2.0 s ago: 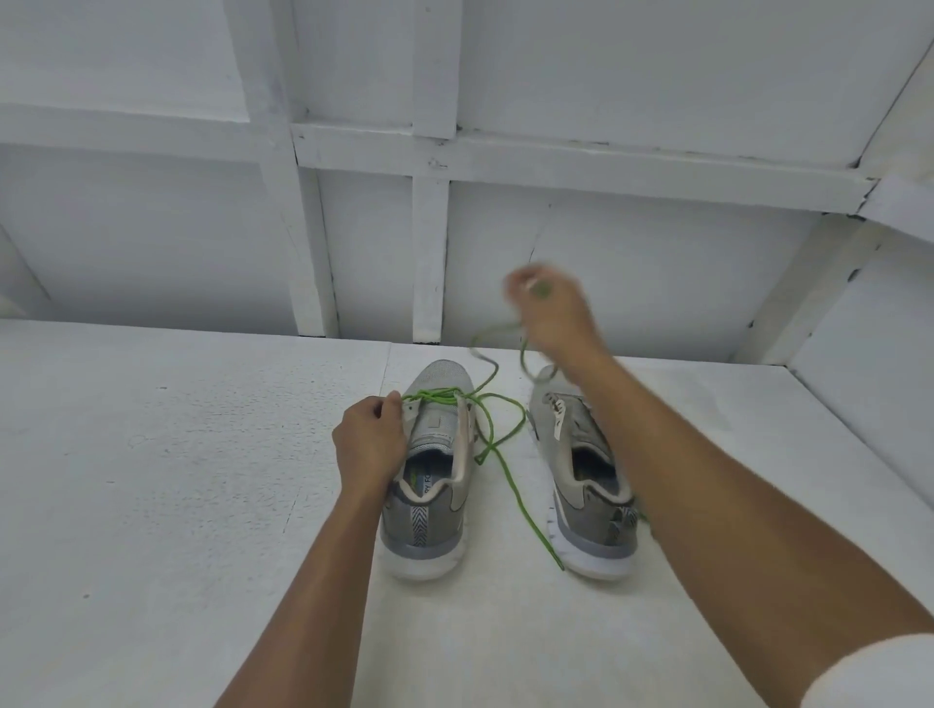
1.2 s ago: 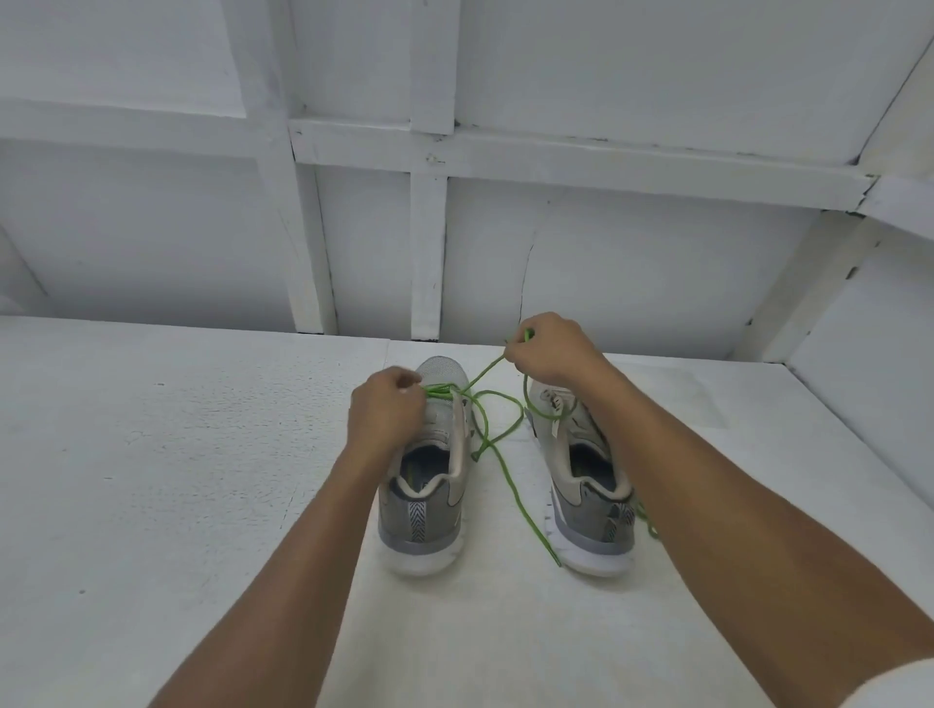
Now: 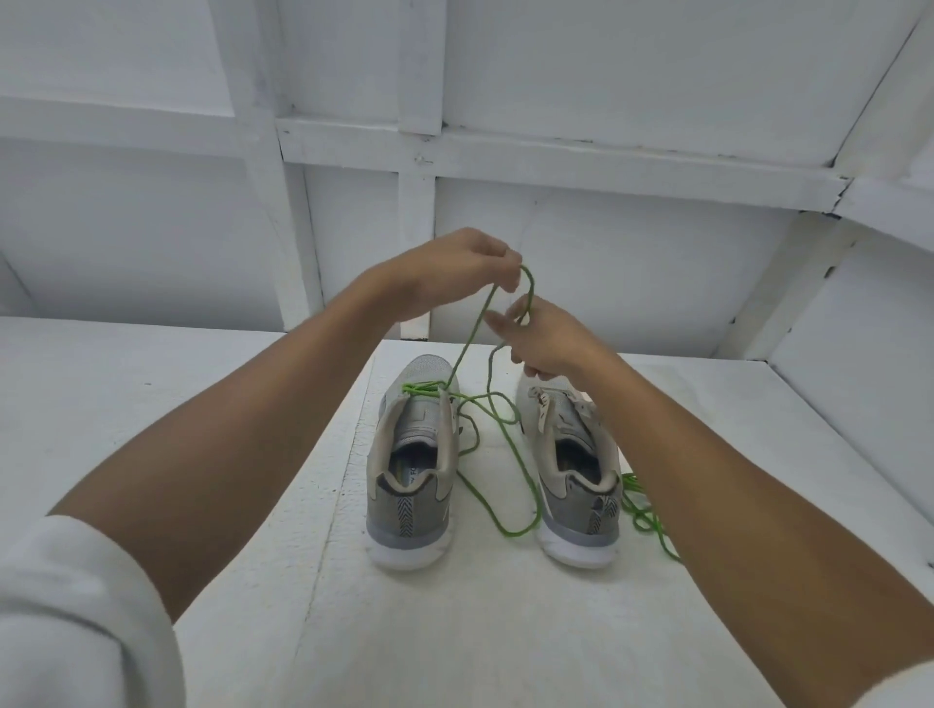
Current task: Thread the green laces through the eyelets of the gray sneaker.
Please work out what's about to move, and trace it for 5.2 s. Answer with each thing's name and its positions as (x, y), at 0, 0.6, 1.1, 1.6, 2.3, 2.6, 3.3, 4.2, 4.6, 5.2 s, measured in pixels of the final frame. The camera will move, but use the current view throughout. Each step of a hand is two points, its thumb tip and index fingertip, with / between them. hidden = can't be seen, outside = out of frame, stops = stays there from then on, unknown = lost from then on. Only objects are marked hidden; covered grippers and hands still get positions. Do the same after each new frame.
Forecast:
green shoelace: (482, 397) (524, 433) (502, 427) (468, 407) (469, 418) (480, 519) stops
left hand: (521, 278)/(511, 296) (515, 452)/(508, 467) (481, 434)/(484, 426) (398, 386)/(403, 405) (383, 391)/(401, 403) (366, 394)/(389, 391) (376, 398)/(387, 402) (369, 390)/(377, 395) (366, 393)/(374, 398) (394, 396)/(398, 401)
right hand: (488, 309)/(507, 324) (556, 262)/(552, 264) (548, 241)/(533, 271) (442, 312)/(427, 297) (425, 347)/(410, 343) (400, 372)/(419, 360) (409, 367)/(419, 384) (419, 396)/(407, 396) (408, 395)/(402, 396) (422, 392)/(408, 391)

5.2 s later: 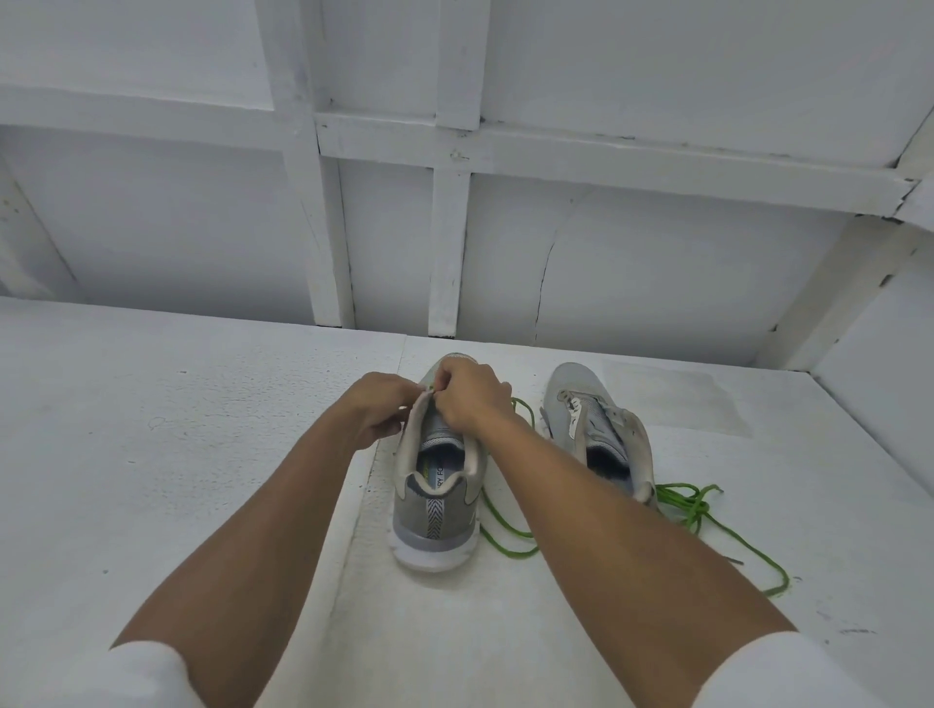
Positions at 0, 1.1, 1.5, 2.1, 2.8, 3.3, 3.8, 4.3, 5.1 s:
green shoelace: (501, 523) (460, 390) (454, 390) (448, 389) (450, 391) (452, 390) (466, 392) (466, 396) (473, 401)
left hand: (422, 394)/(425, 399) (365, 351)/(366, 302) (355, 346)/(362, 345) (357, 350)/(357, 313) (403, 357)/(396, 358) (454, 370)/(464, 368) (454, 382)/(466, 384) (452, 384)/(463, 386) (456, 393)/(469, 396)
right hand: (450, 392)/(437, 391) (480, 404)/(487, 431) (480, 404)/(484, 430) (483, 404)/(485, 429) (483, 404)/(484, 428) (464, 390)/(476, 409) (480, 407)/(476, 411) (489, 414)/(481, 413) (491, 417)/(481, 414)

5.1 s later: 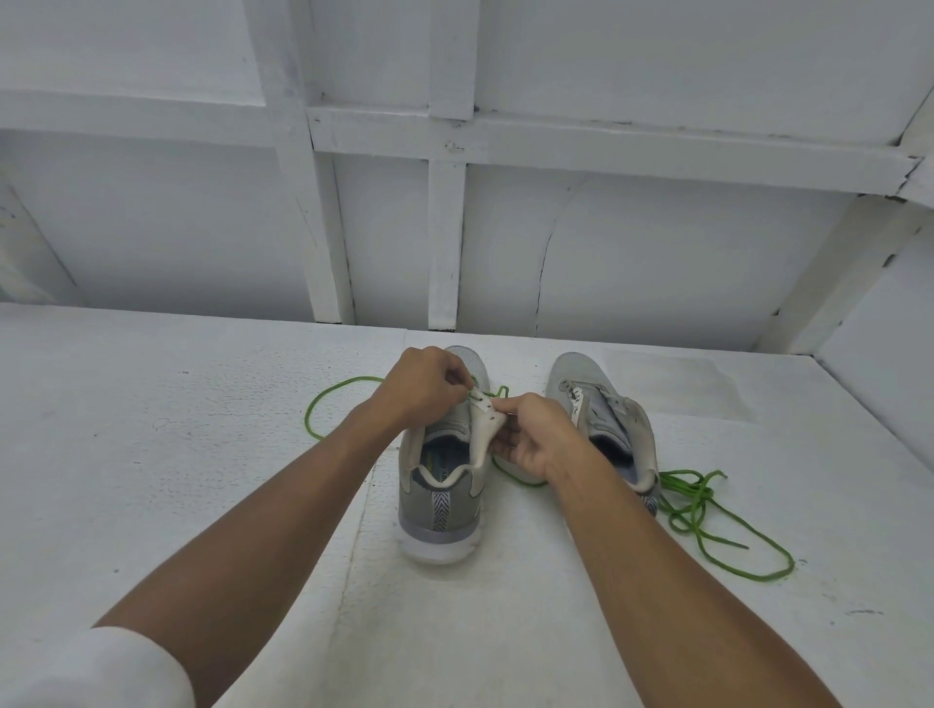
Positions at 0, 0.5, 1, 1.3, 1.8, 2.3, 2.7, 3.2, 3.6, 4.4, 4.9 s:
green shoelace: (474, 393) (477, 394) (341, 385) (346, 384) (455, 386) (458, 386) (489, 388) (494, 395) (487, 393) (502, 400) (506, 414)
left hand: (457, 385)/(471, 388) (459, 389)/(473, 392) (470, 394)/(477, 391) (474, 386)/(472, 379) (417, 381)/(423, 391) (407, 383)/(424, 404) (405, 385)/(422, 411) (405, 385)/(424, 403) (404, 385)/(421, 400) (466, 360)/(471, 354) (506, 376)/(490, 373)
right hand: (493, 408)/(483, 406) (492, 408)/(485, 406) (487, 402)/(480, 401) (490, 386)/(480, 399) (506, 378)/(495, 383) (491, 377)/(480, 373) (604, 257)/(607, 249) (503, 362)/(494, 362) (483, 393)/(486, 400) (526, 367)/(518, 377) (522, 396)/(520, 390)

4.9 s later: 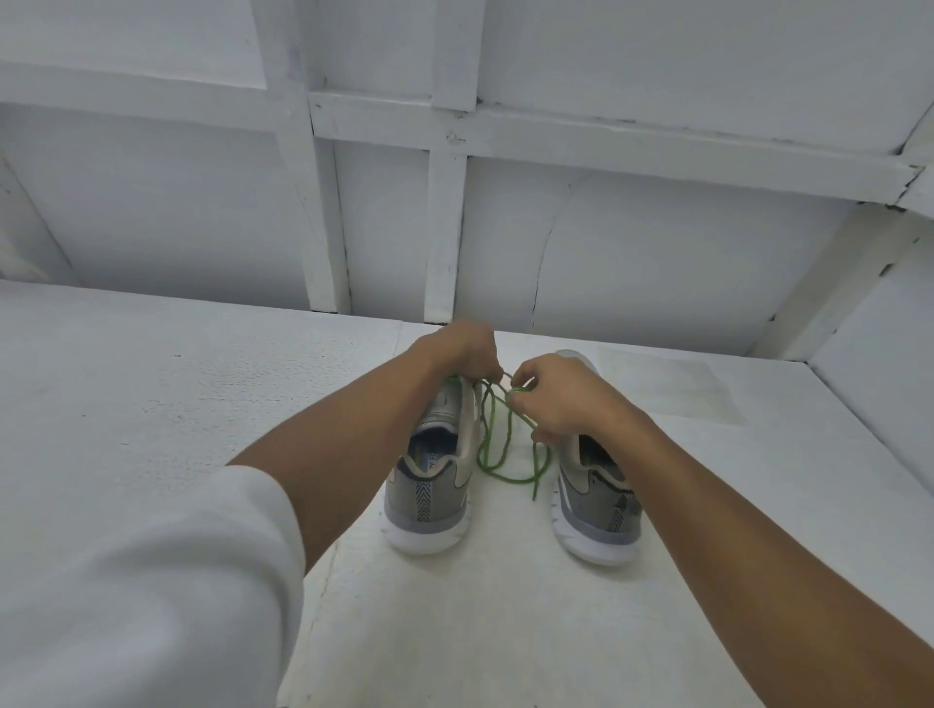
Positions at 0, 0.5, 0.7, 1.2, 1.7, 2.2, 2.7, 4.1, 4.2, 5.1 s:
green shoelace: (498, 409) (490, 375) (489, 373) (489, 370) (488, 374) (480, 383) (487, 386) (428, 380) (428, 380) (516, 386)
left hand: (499, 371)/(484, 367) (503, 239)/(510, 242) (485, 284)/(494, 288) (487, 302)/(495, 307) (409, 320)/(423, 334) (457, 293)/(435, 321) (483, 269)/(460, 302) (390, 381)/(408, 400) (389, 381)/(405, 401) (398, 376)/(418, 391)
right hand: (513, 391)/(511, 385) (487, 348)/(492, 351) (499, 322)/(491, 354) (577, 251)/(565, 270) (575, 302)/(567, 329) (503, 386)/(553, 406) (479, 308)/(471, 309) (445, 381)/(436, 388) (444, 382)/(435, 388) (426, 373)/(419, 376)

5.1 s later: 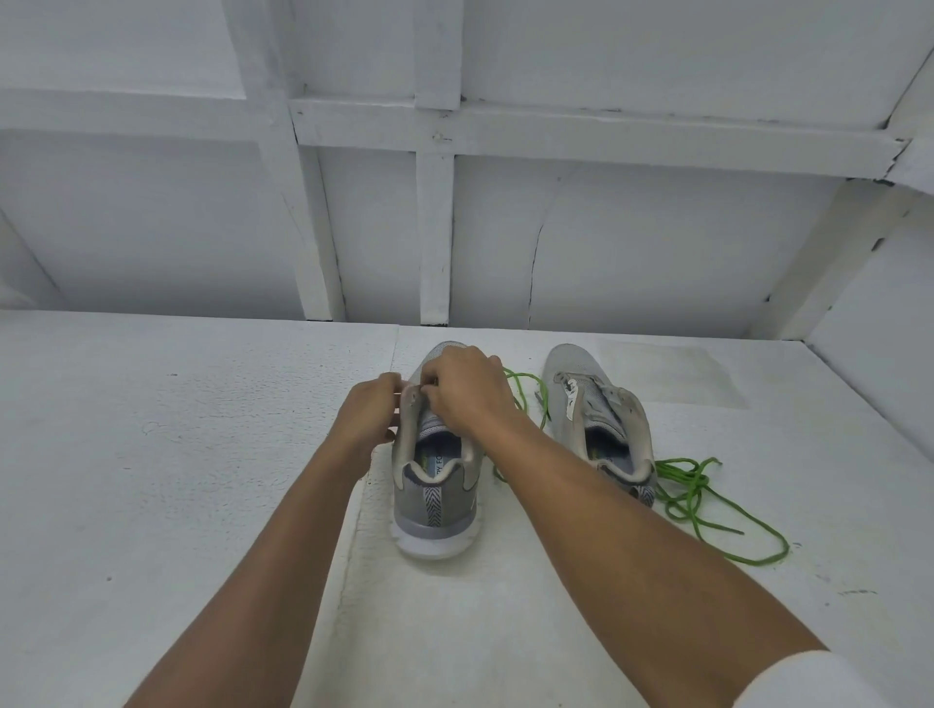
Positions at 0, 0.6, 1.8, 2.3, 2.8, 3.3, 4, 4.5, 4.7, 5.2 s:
green shoelace: (518, 384) (452, 379) (444, 377) (447, 379) (449, 379) (441, 380) (459, 383) (466, 387) stops
left hand: (400, 382)/(421, 396) (327, 303)/(329, 289) (314, 307)/(318, 314) (409, 381)/(419, 375) (409, 379)/(411, 393) (385, 339)/(407, 347) (456, 371)/(463, 370) (458, 380)/(465, 379) stops
right hand: (427, 377)/(420, 380) (470, 396)/(488, 432) (475, 395)/(481, 429) (479, 370)/(479, 364) (516, 439)/(524, 448) (459, 366)/(482, 395) (494, 391)/(480, 408) (496, 399)/(479, 411) (497, 401)/(480, 411) (501, 407)/(476, 404)

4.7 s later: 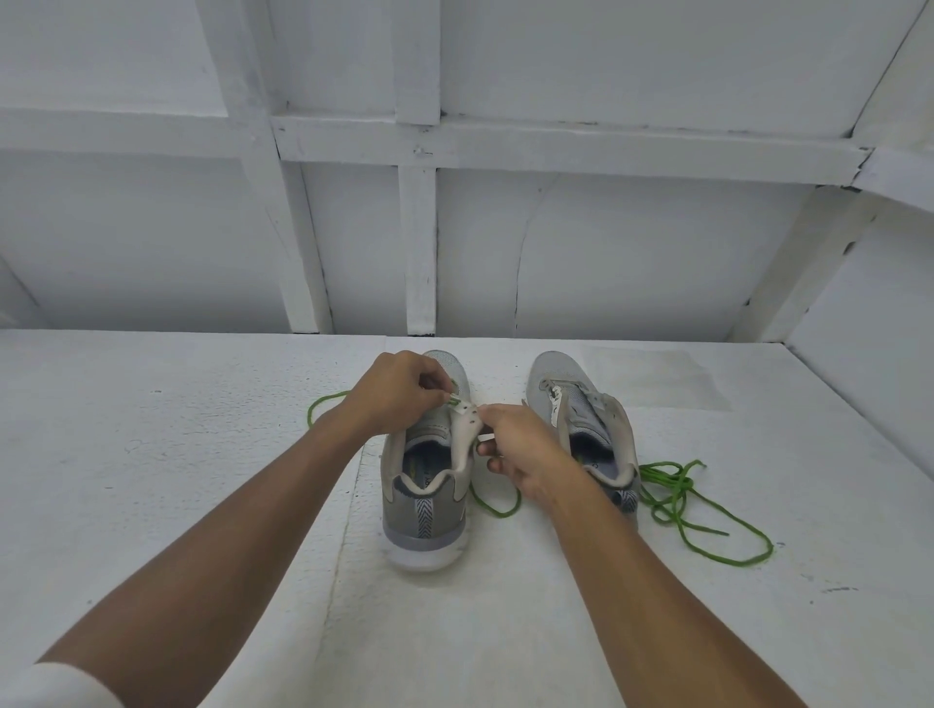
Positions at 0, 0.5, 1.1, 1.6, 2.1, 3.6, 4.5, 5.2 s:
green shoelace: (451, 399) (454, 401) (456, 403) (464, 397) (432, 391) (470, 393) (473, 397) (479, 390)
left hand: (445, 391)/(449, 389) (446, 395)/(452, 392) (449, 397)/(456, 386) (457, 400)/(462, 389) (415, 394)/(401, 393) (408, 391)/(408, 389) (478, 307)/(486, 320) (543, 355)/(529, 376)
right hand: (483, 410)/(465, 420) (487, 415)/(462, 413) (486, 413)/(463, 413) (475, 401)/(468, 405) (472, 399)/(464, 402) (569, 288)/(566, 286) (503, 366)/(512, 365) (557, 321)/(532, 314)

